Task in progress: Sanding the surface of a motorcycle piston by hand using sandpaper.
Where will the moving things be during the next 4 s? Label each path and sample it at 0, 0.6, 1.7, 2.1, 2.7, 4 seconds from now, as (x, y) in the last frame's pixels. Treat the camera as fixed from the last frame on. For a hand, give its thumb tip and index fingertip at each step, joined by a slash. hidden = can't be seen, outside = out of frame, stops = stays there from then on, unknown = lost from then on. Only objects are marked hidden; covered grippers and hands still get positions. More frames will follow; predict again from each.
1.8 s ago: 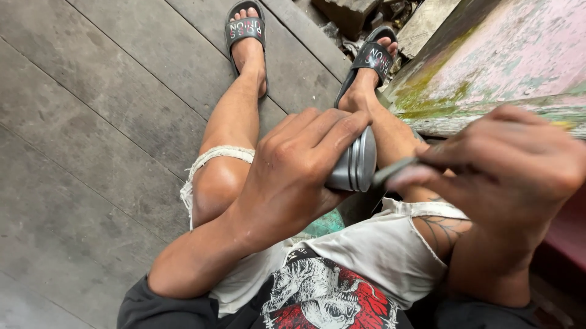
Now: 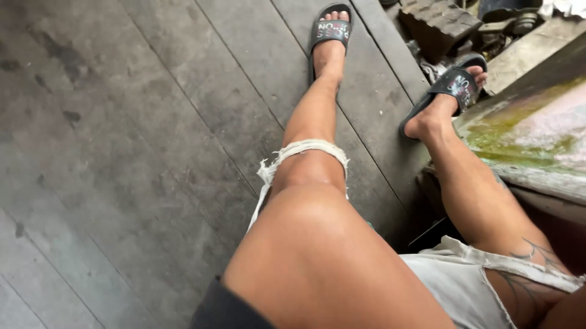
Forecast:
grey metal piston: hidden hidden (467, 214) (466, 215) (466, 216) (488, 236)
yellow-handled tool with sandpaper tip: hidden outside (541, 239) (544, 234) (529, 247) (515, 281)
right hand: (460, 69)/(459, 80) outside (484, 259)/(535, 252) (496, 260)/(544, 245) (478, 256)/(525, 257) (487, 309)/(538, 277)

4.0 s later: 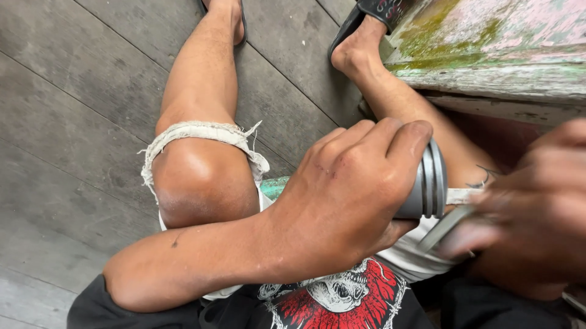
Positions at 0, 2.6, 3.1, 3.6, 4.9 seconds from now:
grey metal piston: (423, 183) (435, 192) (436, 192) (436, 194) (416, 181)
yellow-handled tool with sandpaper tip: (460, 218) (476, 228) (479, 233) (479, 223) (453, 216)
left hand: (402, 216)/(414, 145) (397, 172)/(411, 160) (399, 167)/(409, 161) (396, 166)/(408, 160) (400, 207)/(427, 122)
right hand: (435, 252)/(482, 208) (449, 274)/(479, 230) (481, 250)/(491, 218) (483, 241)/(510, 214) (434, 246)/(471, 208)

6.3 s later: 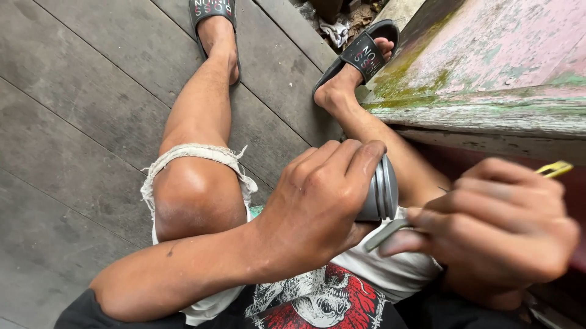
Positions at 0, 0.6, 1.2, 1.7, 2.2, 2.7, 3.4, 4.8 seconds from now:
yellow-handled tool with sandpaper tip: (408, 223) (431, 206) (410, 222) (404, 224) (410, 227) (413, 224) (407, 227) (436, 202)
left hand: (372, 218)/(380, 141) (371, 218)/(380, 144) (368, 218)/(379, 149) stops
right hand: (392, 246)/(418, 214) (401, 234)/(437, 206) (386, 241)/(422, 217) (378, 242)/(414, 218) (381, 245)/(419, 222) (397, 239)/(429, 214) (380, 248)/(415, 223) (389, 233)/(429, 211)

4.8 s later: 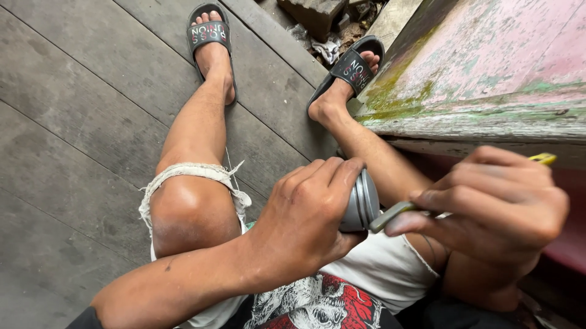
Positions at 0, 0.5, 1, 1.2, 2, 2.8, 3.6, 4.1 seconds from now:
grey metal piston: (359, 203) (359, 200) (359, 199) (359, 200) (359, 201) (363, 197) (354, 177) (353, 189)
yellow-handled tool with sandpaper tip: (412, 207) (411, 205) (412, 204) (411, 206) (395, 216) (414, 208) (424, 179) (406, 207)
left hand: (350, 227)/(357, 161) (350, 224)/(357, 159) (350, 223)/(358, 159) (351, 224)/(359, 161) (344, 226)/(356, 159) (391, 234)/(374, 175) (376, 215)/(372, 164) (363, 219)/(361, 145)
right hand: (370, 237)/(406, 215) (372, 234)/(408, 213) (373, 233)/(408, 209) (378, 230)/(414, 204) (364, 239)/(399, 215) (401, 234)/(405, 193) (402, 199)/(422, 167) (384, 219)/(412, 197)

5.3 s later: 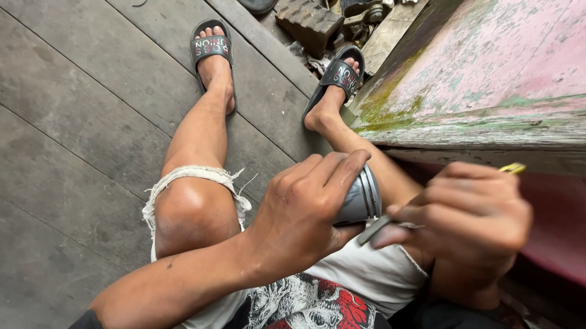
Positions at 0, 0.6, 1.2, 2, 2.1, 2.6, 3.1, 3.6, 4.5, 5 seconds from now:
grey metal piston: (357, 196) (362, 200) (363, 202) (358, 200) (357, 196) (317, 156) (296, 180) (293, 207) (305, 199) (296, 197)
yellow-handled tool with sandpaper tip: (394, 218) (411, 212) (407, 215) (392, 218) (388, 216) (373, 135) (345, 149) (345, 156) (364, 115) (351, 122)
left hand: (354, 222)/(365, 149) (359, 220)/(368, 151) (365, 222)/(370, 151) (354, 223)/(376, 157) (359, 226)/(376, 155) (294, 118)/(340, 123) (281, 137)/(326, 145) (293, 159)/(326, 177) (300, 158)/(329, 179) (293, 161)/(332, 171)
right hand: (374, 233)/(403, 210) (373, 236)/(404, 213) (387, 230)/(412, 210) (373, 242)/(402, 212) (376, 231)/(404, 204) (372, 130)/(382, 121) (328, 122)/(361, 158) (308, 133)/(323, 152) (337, 116)/(346, 118) (333, 118)/(347, 119)

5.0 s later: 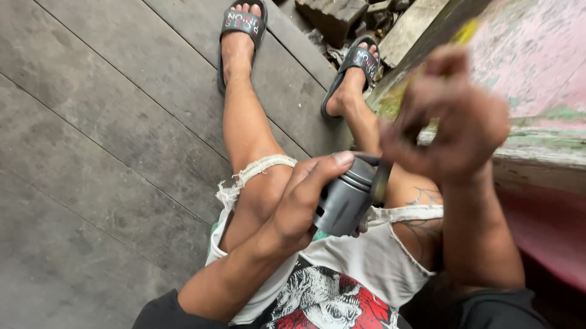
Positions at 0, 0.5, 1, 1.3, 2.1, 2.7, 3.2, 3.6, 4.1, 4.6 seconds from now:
grey metal piston: (344, 199) (348, 202) (352, 207) (349, 207) (355, 201) (358, 194) (347, 186) (354, 189) (349, 186) (349, 191)
yellow-handled tool with sandpaper tip: (410, 131) (411, 149) (419, 153) (413, 158) (424, 124) (420, 127) (416, 144) (419, 122) (409, 152) (406, 157)
left hand: (346, 165)/(379, 175) (348, 170)/(376, 168) (360, 186)/(377, 173) (360, 186)/(375, 168) (365, 202)/(370, 158) (379, 220)/(365, 158) (366, 200)/(342, 141) (368, 206)/(347, 143) (366, 205)/(344, 141) (362, 210)/(348, 143)
right hand: (389, 125)/(409, 128) (384, 142)/(408, 166) (390, 139)/(420, 157) (372, 167)/(403, 202) (406, 114)/(430, 104) (391, 128)/(414, 122) (394, 131)/(416, 146) (397, 110)/(423, 96) (384, 138)/(403, 156) (368, 150)/(393, 171)

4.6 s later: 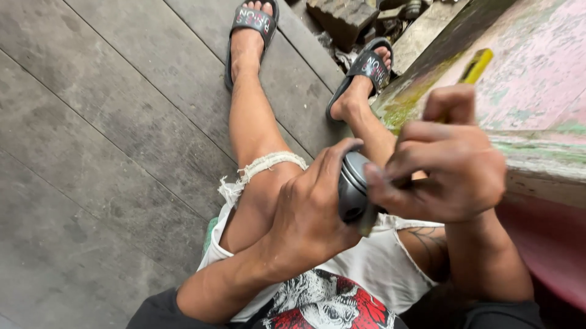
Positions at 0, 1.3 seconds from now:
yellow-handled tool with sandpaper tip: (414, 155) (427, 143)
right hand: (375, 147)/(400, 168) (398, 132)/(423, 145)

